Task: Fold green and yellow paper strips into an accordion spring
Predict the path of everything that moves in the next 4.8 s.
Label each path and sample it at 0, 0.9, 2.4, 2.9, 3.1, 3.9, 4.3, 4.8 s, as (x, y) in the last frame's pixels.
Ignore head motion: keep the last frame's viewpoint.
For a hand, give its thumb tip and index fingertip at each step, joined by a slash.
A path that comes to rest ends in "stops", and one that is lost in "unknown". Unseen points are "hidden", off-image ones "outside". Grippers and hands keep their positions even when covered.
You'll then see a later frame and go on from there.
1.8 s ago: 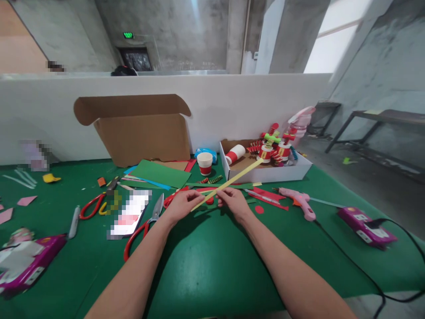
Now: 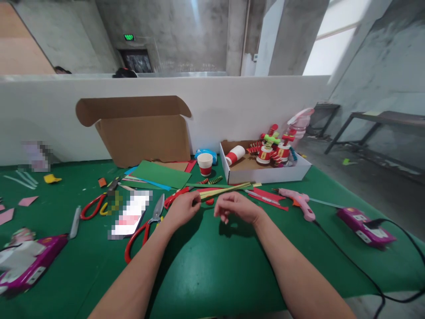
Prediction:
green paper strip: (209, 208) (220, 196) (215, 207) (216, 194) (225, 187) (217, 245) (220, 254) (221, 254)
left hand: (198, 203)/(200, 206) (218, 211)/(213, 219) (211, 219)/(204, 224) (216, 209)/(213, 216) (220, 215)/(213, 224) (206, 190)/(205, 199) (210, 194)/(207, 205) (213, 197)/(208, 205)
right hand: (216, 201)/(217, 212) (216, 189)/(216, 196) (247, 172)/(248, 174) (207, 200)/(208, 205) (213, 192)/(216, 199) (199, 220)/(205, 231) (199, 214)/(202, 224) (200, 210)/(203, 219)

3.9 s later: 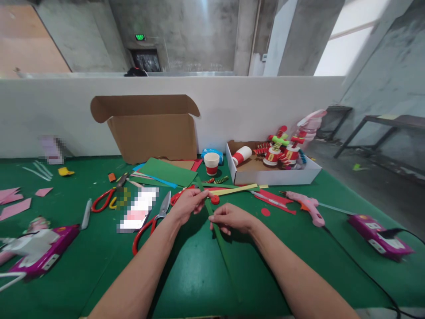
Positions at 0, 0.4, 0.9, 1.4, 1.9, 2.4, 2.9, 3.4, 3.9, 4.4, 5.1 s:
yellow paper strip: (227, 191) (227, 191) (227, 191) (227, 191) (227, 191) (227, 191) (227, 191) (231, 198) (235, 180) (211, 200) (224, 245)
green paper strip: (222, 245) (225, 255) (226, 255) (222, 254) (216, 257) (204, 253) (197, 245) (199, 243) (198, 240) (201, 240) (204, 253)
left hand: (213, 190)/(211, 199) (217, 194)/(213, 205) (220, 197)/(214, 205) (218, 199)/(212, 204) (222, 205)/(214, 210) (221, 202)/(212, 205) (203, 187)/(198, 190) (206, 187)/(201, 192) (204, 184)/(197, 186) (204, 185)/(196, 187) (226, 206)/(217, 207)
right hand: (205, 219)/(210, 231) (205, 214)/(207, 224) (207, 209)/(208, 218) (208, 206)/(209, 214) (214, 198)/(216, 200) (228, 183)/(228, 189) (211, 207)/(208, 198) (235, 196)/(235, 195) (241, 185)/(240, 186) (217, 201)/(221, 200) (219, 190)/(217, 193)

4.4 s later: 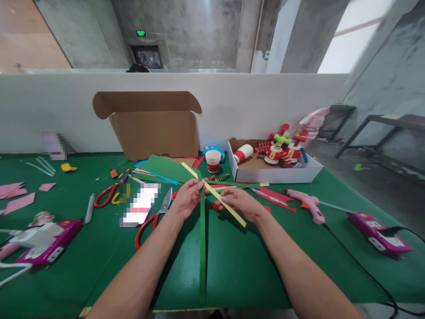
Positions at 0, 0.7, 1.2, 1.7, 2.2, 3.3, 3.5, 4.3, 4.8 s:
yellow paper strip: (214, 193) (227, 238) (249, 237) (247, 240) (249, 241) (254, 237) stops
green paper strip: (203, 236) (205, 248) (193, 244) (186, 246) (187, 246) (187, 249) (187, 249) (189, 251) (191, 252)
left hand: (205, 182)/(197, 184) (227, 202)/(218, 203) (215, 188)/(208, 191) (217, 192)/(213, 194) (221, 201)/(218, 197) (221, 196)/(216, 200) stops
right hand: (218, 197)/(222, 197) (220, 187)/(218, 190) (217, 193)/(218, 192) (214, 196)/(215, 200) (217, 194)/(220, 198) (214, 196)/(217, 196) stops

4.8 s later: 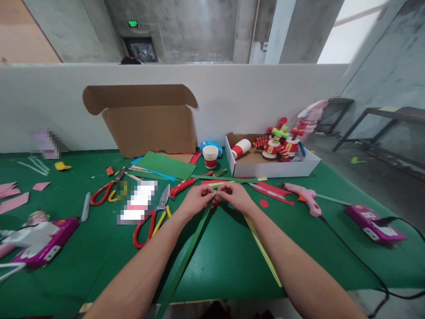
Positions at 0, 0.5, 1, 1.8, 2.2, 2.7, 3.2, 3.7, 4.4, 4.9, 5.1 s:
yellow paper strip: (253, 231) (253, 231) (254, 233) (225, 182) (226, 181) (228, 181) (228, 180) (268, 214) (272, 217) (266, 216) (266, 216)
red bottle cap: (216, 201) (216, 201) (216, 201) (216, 201) (216, 201) (200, 201) (195, 198) hidden hidden hidden hidden
left hand: (218, 194)/(215, 197) (217, 195)/(215, 196) (219, 193)/(215, 198) (198, 179)/(195, 182) (193, 179)/(189, 181) (199, 178)/(194, 181) (201, 177)/(197, 180) (223, 194)/(217, 198) (217, 193)/(212, 195) (220, 193)/(215, 196) (222, 196)/(215, 197)
right hand: (215, 192)/(218, 194) (215, 191)/(217, 194) (215, 192)/(218, 195) (228, 193)/(231, 198) (229, 181)/(228, 180) (206, 204)/(203, 194) (232, 185)/(226, 171) (221, 191)/(215, 189) (221, 195)/(224, 201) (217, 191)/(218, 194) (219, 188)/(221, 190)

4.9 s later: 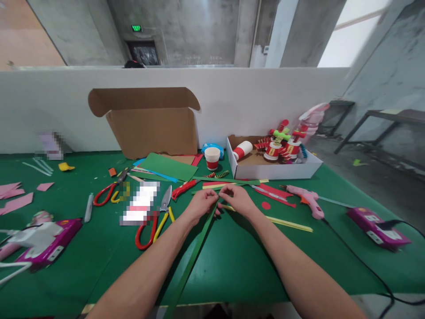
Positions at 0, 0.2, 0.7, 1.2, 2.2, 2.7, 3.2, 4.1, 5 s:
green paper strip: (197, 248) (198, 250) (203, 236) (209, 224) (226, 188) (248, 174) (250, 168) (237, 184) (232, 181)
left hand: (222, 195)/(217, 198) (224, 198)/(217, 199) (225, 198)/(218, 200) (226, 200)/(220, 202) (227, 200)/(225, 204) (223, 199)/(224, 204) (222, 192)/(221, 199) (218, 188)/(217, 197) (208, 176)/(210, 190)
right hand: (219, 193)/(220, 196) (221, 190)/(223, 192) (219, 188)/(224, 193) (220, 188)/(227, 193) (228, 181)/(234, 188) (245, 168)/(248, 177) (229, 179)/(233, 184) (218, 188)/(219, 189) (227, 179)/(230, 182)

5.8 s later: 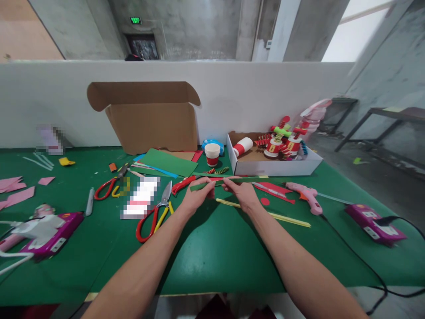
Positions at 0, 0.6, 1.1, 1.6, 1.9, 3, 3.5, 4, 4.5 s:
green paper strip: (229, 181) (221, 172) (217, 172) (212, 181) (221, 189) (222, 211) (219, 216) (218, 225) (218, 225)
left hand: (216, 181)/(214, 192) (204, 172)/(201, 182) (201, 172)/(197, 180) (201, 174)/(194, 176) (210, 175)/(207, 179) (228, 210)/(221, 219) (226, 216)/(218, 226) (215, 192)/(214, 197) (214, 202)/(218, 204)
right hand: (222, 179)/(224, 180) (241, 166)/(243, 173) (254, 162)/(254, 168) (225, 181)/(220, 182) (214, 189)/(212, 194) (243, 167)/(238, 172) (245, 168)/(242, 171) (239, 171)/(233, 171) (223, 189)/(219, 193)

